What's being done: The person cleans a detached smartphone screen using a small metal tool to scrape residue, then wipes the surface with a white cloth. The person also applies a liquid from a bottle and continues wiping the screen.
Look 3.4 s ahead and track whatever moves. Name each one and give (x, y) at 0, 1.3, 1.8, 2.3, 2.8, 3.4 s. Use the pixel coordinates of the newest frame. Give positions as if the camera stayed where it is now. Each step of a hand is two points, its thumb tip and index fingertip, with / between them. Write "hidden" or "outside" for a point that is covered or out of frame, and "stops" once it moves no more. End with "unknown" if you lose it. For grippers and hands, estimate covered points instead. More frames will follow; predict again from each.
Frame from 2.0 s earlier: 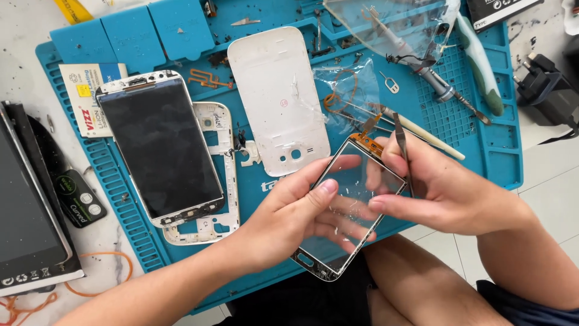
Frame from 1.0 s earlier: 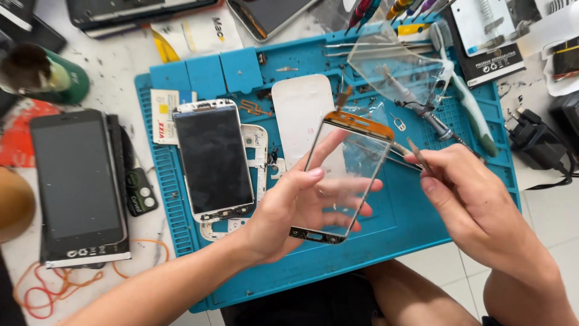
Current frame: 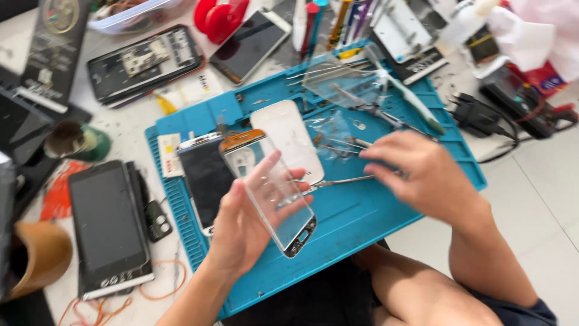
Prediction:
clear phone screen glass with orange flex cable: (269, 192) (256, 183) (251, 185) (246, 184) (240, 182) (241, 182)
white wiping cloth: (522, 41) hidden (231, 169) (315, 130) (215, 184) (234, 170)
left hand: (237, 180)/(281, 152) (217, 171)/(262, 139) (210, 174)/(259, 152) (197, 172)/(248, 137) (196, 174)/(243, 141) (194, 170)/(242, 138)

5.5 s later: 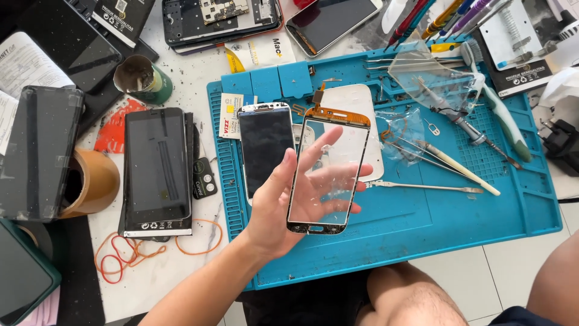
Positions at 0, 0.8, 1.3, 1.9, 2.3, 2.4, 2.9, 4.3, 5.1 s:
clear phone screen glass with orange flex cable: (328, 171) (313, 160) (301, 152) (298, 149) (305, 157) (305, 156) (305, 156) (314, 160) (302, 157)
left hand: (290, 150)/(342, 129) (273, 142)/(316, 111) (260, 138)/(302, 106) (254, 128)/(297, 101) (262, 134)/(310, 114) (262, 134)/(309, 113) (260, 133)/(309, 111) (273, 138)/(318, 116) (263, 134)/(309, 113)
right hand: (528, 138)/(527, 41) (330, 295)/(327, 165) (300, 314)/(291, 219) (339, 218)/(346, 178) (332, 210)/(325, 210) (331, 211)/(329, 216) (353, 216)/(356, 194) (339, 220)/(330, 215) (320, 206)/(321, 209)

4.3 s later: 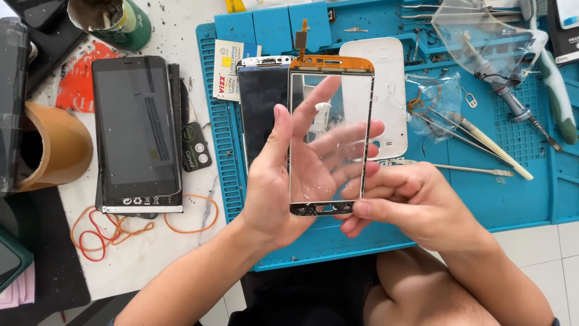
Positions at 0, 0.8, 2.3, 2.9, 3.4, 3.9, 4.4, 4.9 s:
clear phone screen glass with orange flex cable: (329, 136) (314, 131) (322, 132) (310, 129) (312, 131) (312, 132) (322, 139) (316, 140)
left hand: (280, 105)/(338, 78) (267, 99)/(326, 73) (297, 91)/(342, 67) (282, 92)/(330, 67) (286, 94)/(336, 73) (284, 94)/(336, 72) (292, 99)/(343, 75) (288, 103)/(340, 76)
right hand: (356, 209)/(343, 201) (332, 191)/(331, 193) (355, 194)/(340, 191) (320, 193)/(331, 197) (325, 193)/(336, 197) (342, 195)/(333, 191) (356, 200)/(339, 193) (357, 187)/(337, 195)

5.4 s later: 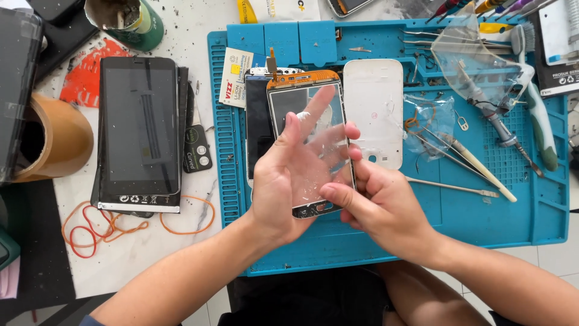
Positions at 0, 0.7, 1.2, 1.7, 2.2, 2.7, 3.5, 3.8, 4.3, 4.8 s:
clear phone screen glass with orange flex cable: (314, 144) (315, 145) (321, 150) (319, 150) (315, 145) (324, 150) (325, 151) (329, 155) (324, 153) (320, 153)
left hand: (290, 112)/(333, 89) (295, 111)/(338, 88) (304, 117)/(348, 96) (302, 118)/(343, 96) (297, 114)/(339, 92) (307, 118)/(351, 95) (308, 122)/(352, 98) (308, 123)/(359, 103) (306, 123)/(353, 100) (300, 122)/(346, 99)
right hand: (327, 190)/(341, 201) (339, 195)/(339, 198) (334, 213)/(345, 216) (322, 222)/(347, 219) (325, 218)/(346, 218) (344, 221)/(345, 220) (329, 223)/(350, 223) (349, 231)/(350, 232) (335, 228)/(348, 228) (319, 230)/(350, 228)

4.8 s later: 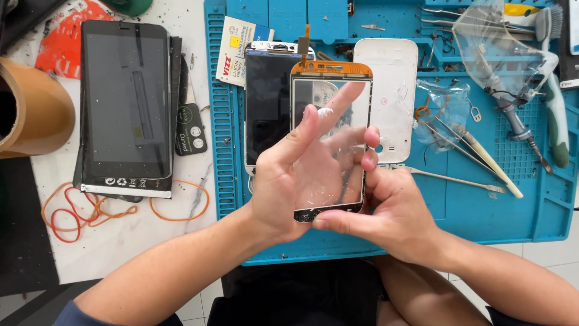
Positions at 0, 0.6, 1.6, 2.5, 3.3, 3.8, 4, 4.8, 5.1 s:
clear phone screen glass with orange flex cable: (329, 141) (336, 139) (344, 158) (344, 152) (348, 154) (342, 148) (336, 143) (326, 130) (339, 137)
left hand: (311, 105)/(362, 81) (313, 103)/(372, 81) (325, 109)/(383, 105) (328, 105)/(388, 100) (333, 108)/(394, 104) (324, 102)/(384, 96) (316, 98)/(373, 87) (314, 103)/(340, 66) (366, 153)/(364, 78)
right hand: (322, 223)/(356, 222) (393, 206)/(394, 182) (357, 222)/(352, 231) (374, 218)/(347, 226) (394, 231)/(364, 229) (398, 217)/(379, 218) (389, 217)/(396, 201) (366, 192)/(347, 183) (417, 148)/(399, 129)

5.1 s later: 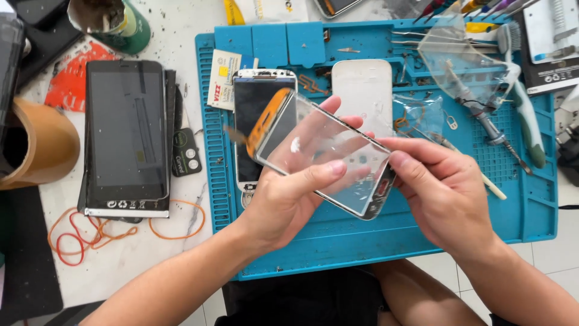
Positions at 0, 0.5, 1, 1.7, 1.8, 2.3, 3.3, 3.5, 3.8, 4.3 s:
clear phone screen glass with orange flex cable: (321, 154) (343, 163) (347, 158) (354, 165) (352, 164) (352, 172) (352, 161) (348, 163) (353, 163) (339, 147)
left hand: (341, 168)/(338, 101) (368, 183)/(365, 129) (363, 175)/(357, 114) (368, 181)/(371, 126) (366, 180)/(369, 124) (370, 186)/(380, 139) (368, 181)/(375, 125) (370, 182)/(375, 127) (370, 184)/(375, 130) (354, 160)/(355, 108)
right hand: (395, 160)/(378, 143) (416, 149)/(401, 158) (436, 138)/(398, 142) (428, 137)/(402, 170) (435, 153)/(404, 158) (417, 154)/(422, 192) (446, 169)/(444, 139) (415, 192)/(421, 156) (440, 172)/(422, 162) outside

